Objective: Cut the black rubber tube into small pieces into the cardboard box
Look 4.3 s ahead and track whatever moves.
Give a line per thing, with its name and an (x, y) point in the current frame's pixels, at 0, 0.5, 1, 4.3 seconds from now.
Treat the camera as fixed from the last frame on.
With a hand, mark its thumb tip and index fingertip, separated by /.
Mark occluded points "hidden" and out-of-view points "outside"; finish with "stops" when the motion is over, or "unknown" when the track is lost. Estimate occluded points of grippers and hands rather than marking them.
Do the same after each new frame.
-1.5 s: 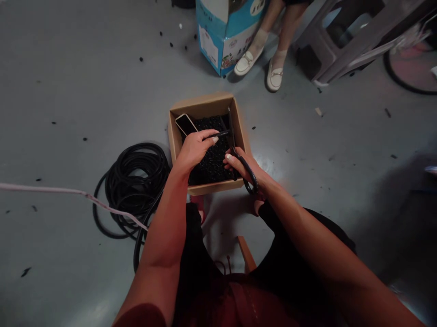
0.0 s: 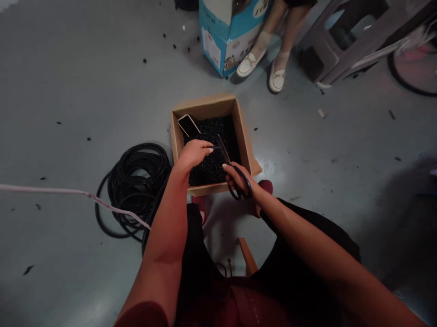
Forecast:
large black-handled scissors: (230, 166) (233, 161) (234, 158) (236, 161)
long black rubber tube: (214, 147) (212, 133) (218, 138) (214, 142)
left hand: (211, 150)/(213, 148) (209, 137)/(213, 133) (216, 140)/(220, 139) (212, 148)/(216, 146)
right hand: (223, 166)/(227, 172) (226, 159)/(225, 163) (225, 161)/(224, 158) (227, 160)/(233, 168)

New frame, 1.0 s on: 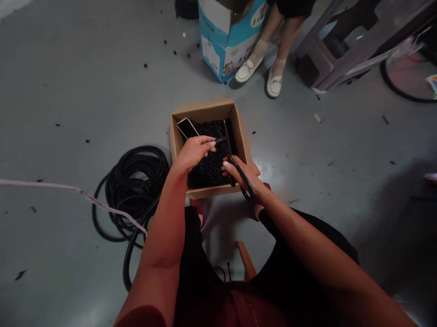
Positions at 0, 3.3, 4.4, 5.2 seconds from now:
large black-handled scissors: (232, 161) (234, 164) (251, 149) (238, 156)
long black rubber tube: (216, 141) (213, 145) (229, 155) (207, 140)
left hand: (214, 143)/(218, 142) (211, 151)/(214, 149) (227, 161)/(227, 155) (202, 144)/(207, 142)
right hand: (223, 163)/(223, 161) (226, 163)/(231, 170) (236, 154)/(241, 147) (230, 154)/(229, 157)

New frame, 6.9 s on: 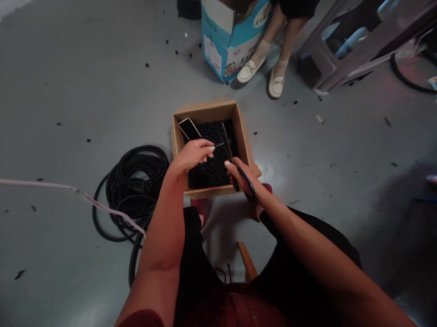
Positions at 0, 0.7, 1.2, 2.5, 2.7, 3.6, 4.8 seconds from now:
large black-handled scissors: (233, 163) (230, 164) hidden (232, 164) (231, 165) (240, 159) (265, 149)
long black rubber tube: (216, 144) (216, 150) (217, 149) (215, 148) (215, 149) (218, 151) (239, 156)
left hand: (212, 150)/(216, 149) (213, 153)/(214, 160) (215, 150)/(212, 162) (216, 152)/(217, 151) (215, 152)/(216, 152) (216, 154)/(218, 158) unknown

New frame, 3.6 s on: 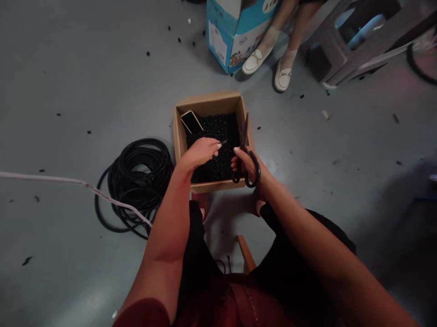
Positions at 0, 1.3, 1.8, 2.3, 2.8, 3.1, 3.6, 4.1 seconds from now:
large black-handled scissors: (244, 153) (271, 142) (269, 142) (275, 136) (275, 137) (263, 135) (241, 154) (234, 153)
long black rubber tube: (222, 144) (244, 149) (244, 147) (248, 146) (251, 145) (241, 136) (213, 130) (218, 131)
right hand: (232, 148)/(236, 153) (259, 141)/(264, 136) (256, 140)/(261, 136) (259, 138)/(264, 135) (257, 140)/(264, 132) (252, 138)/(251, 138) (230, 161)/(232, 152) (226, 164)/(227, 155)

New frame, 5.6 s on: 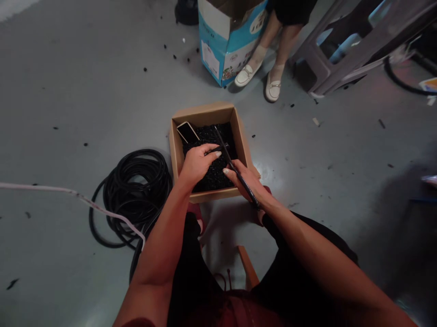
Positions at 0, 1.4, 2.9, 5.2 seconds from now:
long black rubber tube: (217, 149) (213, 157) (213, 142) (210, 159)
left hand: (218, 153)/(222, 149) (213, 161)/(217, 157) (209, 147)/(214, 144) (208, 163)/(211, 167)

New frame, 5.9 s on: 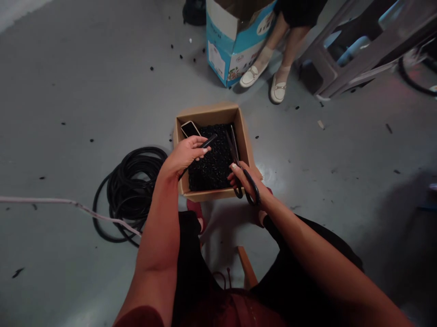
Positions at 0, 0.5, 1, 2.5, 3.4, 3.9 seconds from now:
large black-handled scissors: (238, 165) (233, 168) (233, 168) (235, 169) (231, 178) (241, 165)
long black rubber tube: (208, 142) (212, 142) (217, 147) (219, 153) (214, 158) (214, 149)
left hand: (208, 152)/(211, 142) (208, 149)/(213, 141) (213, 152)/(220, 147) (216, 159)/(222, 154) (210, 162)/(216, 162) (212, 156)/(215, 147)
right hand: (231, 165)/(230, 171) (225, 173)/(225, 171) (224, 173)/(224, 170) (227, 172)/(229, 174) (223, 177)/(229, 184) (232, 163)/(232, 167)

